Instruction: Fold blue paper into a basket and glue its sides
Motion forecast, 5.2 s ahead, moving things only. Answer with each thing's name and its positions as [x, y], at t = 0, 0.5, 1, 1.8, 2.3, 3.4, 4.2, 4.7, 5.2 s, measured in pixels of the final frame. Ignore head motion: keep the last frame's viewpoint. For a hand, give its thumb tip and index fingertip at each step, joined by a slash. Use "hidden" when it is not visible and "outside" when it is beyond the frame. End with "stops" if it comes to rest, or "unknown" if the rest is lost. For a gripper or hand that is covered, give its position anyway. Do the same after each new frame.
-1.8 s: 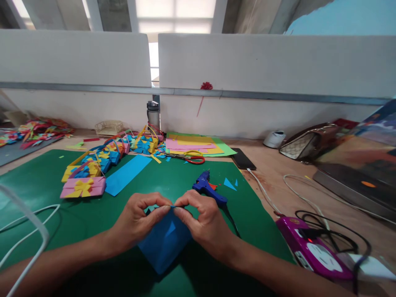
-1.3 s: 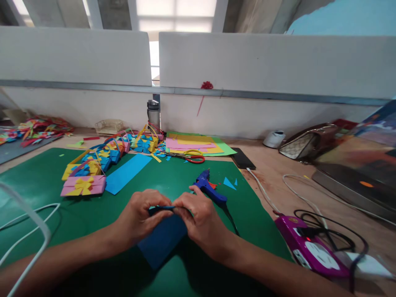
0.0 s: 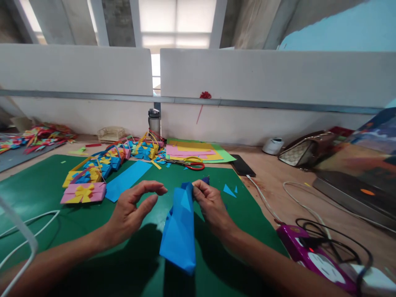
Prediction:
folded blue paper basket: [180, 229] [183, 248] [182, 248] [169, 213] [158, 220] [164, 221] [171, 218] [166, 219] [166, 216]
left hand: [157, 194]/[163, 188] [162, 205]/[166, 201] [169, 215]/[171, 206] [158, 197]/[156, 190] [158, 194]/[156, 187] [170, 208]/[167, 210] [168, 207]/[160, 210] [167, 198]/[163, 204] [170, 202]/[161, 206]
right hand: [190, 185]/[191, 194] [176, 197]/[183, 209] [172, 205]/[169, 203] [189, 185]/[188, 181] [186, 194]/[190, 209] [176, 207]/[176, 215] [178, 208]/[181, 212] [174, 214]/[175, 217] [166, 239]/[170, 202]

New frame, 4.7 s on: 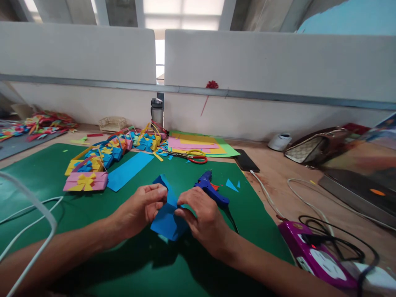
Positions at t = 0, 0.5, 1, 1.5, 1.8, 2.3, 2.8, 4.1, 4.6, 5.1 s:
folded blue paper basket: [168, 211] [169, 208] [172, 203] [171, 206] [171, 205] [172, 205] [175, 206] [176, 210] [179, 209] [182, 206]
left hand: [170, 190]/[165, 196] [173, 194]/[164, 197] [173, 197]/[165, 199] [176, 202]/[168, 209] [175, 203]/[164, 211] [176, 204]/[169, 207] [177, 204]/[171, 209] [166, 197]/[177, 197] [168, 204]/[179, 206] [168, 207]/[180, 205]
right hand: [177, 206]/[177, 209] [168, 231]/[173, 194] [189, 210]/[178, 193] [186, 212]/[177, 197] [188, 212]/[180, 197] [189, 212]/[182, 197] [190, 210]/[184, 196] [190, 220]/[180, 207] [191, 230]/[180, 219] [191, 226]/[179, 217]

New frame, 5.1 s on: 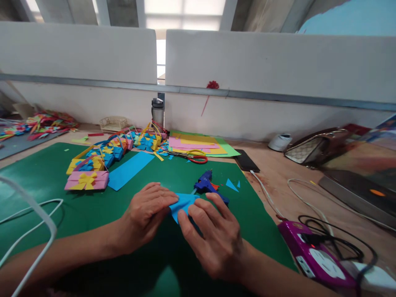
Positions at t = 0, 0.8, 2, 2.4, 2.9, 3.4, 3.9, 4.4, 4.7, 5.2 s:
folded blue paper basket: [182, 205] [178, 207] [171, 212] [164, 212] [168, 212] [165, 214] [166, 216] [166, 215] [164, 210] [167, 214]
left hand: [169, 206]/[181, 204] [169, 205]/[180, 202] [162, 191]/[168, 195] [163, 201]/[168, 193] [168, 191]/[167, 189] [175, 204]/[164, 211] [176, 204]/[161, 214] [174, 214]/[154, 220] [171, 197]/[157, 207] [174, 202]/[164, 212]
right hand: [191, 225]/[180, 216] [191, 223]/[178, 220] [186, 200]/[181, 204] [177, 212]/[175, 202] [178, 210]/[175, 200] [176, 214]/[172, 207] [178, 211]/[173, 207] [178, 212]/[173, 208] [178, 213]/[176, 213] [181, 209]/[179, 212]

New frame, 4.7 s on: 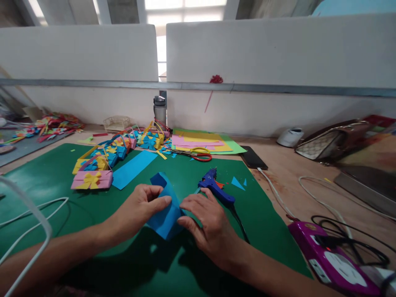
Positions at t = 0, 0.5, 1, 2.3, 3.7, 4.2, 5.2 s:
folded blue paper basket: [166, 210] [170, 214] [172, 215] [175, 210] [183, 212] [184, 208] [180, 219]
left hand: [173, 197]/[160, 207] [176, 202]/[167, 212] [178, 204]/[164, 213] [180, 209]/[170, 218] [176, 203]/[178, 203] [171, 205]/[176, 206] [171, 213]/[184, 210]
right hand: [180, 213]/[178, 212] [184, 209]/[182, 212] [187, 206]/[182, 209] [190, 226]/[180, 218] [195, 236]/[182, 223] [194, 228]/[178, 219] [197, 220]/[183, 212]

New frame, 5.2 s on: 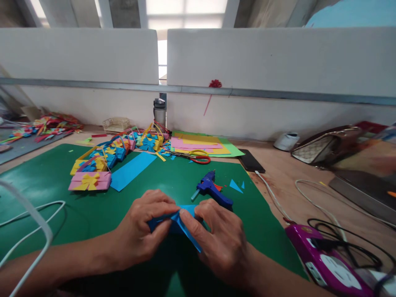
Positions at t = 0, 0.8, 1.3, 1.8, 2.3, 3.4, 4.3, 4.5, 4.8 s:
left hand: [171, 215]/[183, 212] [175, 210]/[181, 213] [178, 219]/[182, 216] [166, 199]/[176, 204] [167, 204]/[177, 209] [175, 208]/[178, 210] [178, 212]/[179, 212] [178, 212]/[178, 213] [175, 213]/[179, 210]
right hand: [196, 222]/[182, 214] [193, 221]/[182, 216] [197, 221]/[185, 219] [191, 215]/[187, 204] [184, 212]/[179, 214] [188, 208]/[183, 217] [187, 212]/[183, 222] stops

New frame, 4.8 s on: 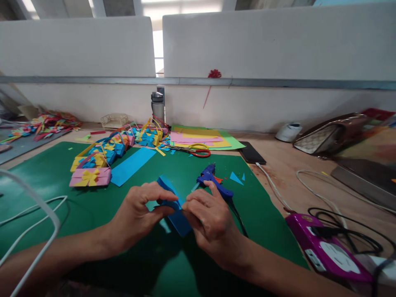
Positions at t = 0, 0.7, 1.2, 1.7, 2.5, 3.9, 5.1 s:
folded blue paper basket: [175, 210] [175, 206] [174, 206] [176, 208] [177, 214] [176, 222] [178, 206]
left hand: [174, 205]/[178, 202] [173, 205]/[175, 204] [173, 202]/[175, 206] [174, 203]/[172, 211] [175, 204]/[173, 210] [172, 200]/[174, 208] [171, 198]/[169, 198]
right hand: [188, 206]/[182, 215] [187, 206]/[182, 215] [186, 206]/[181, 214] [186, 206]/[183, 214] [185, 204]/[183, 214] [190, 201]/[185, 212] [191, 197]/[187, 205]

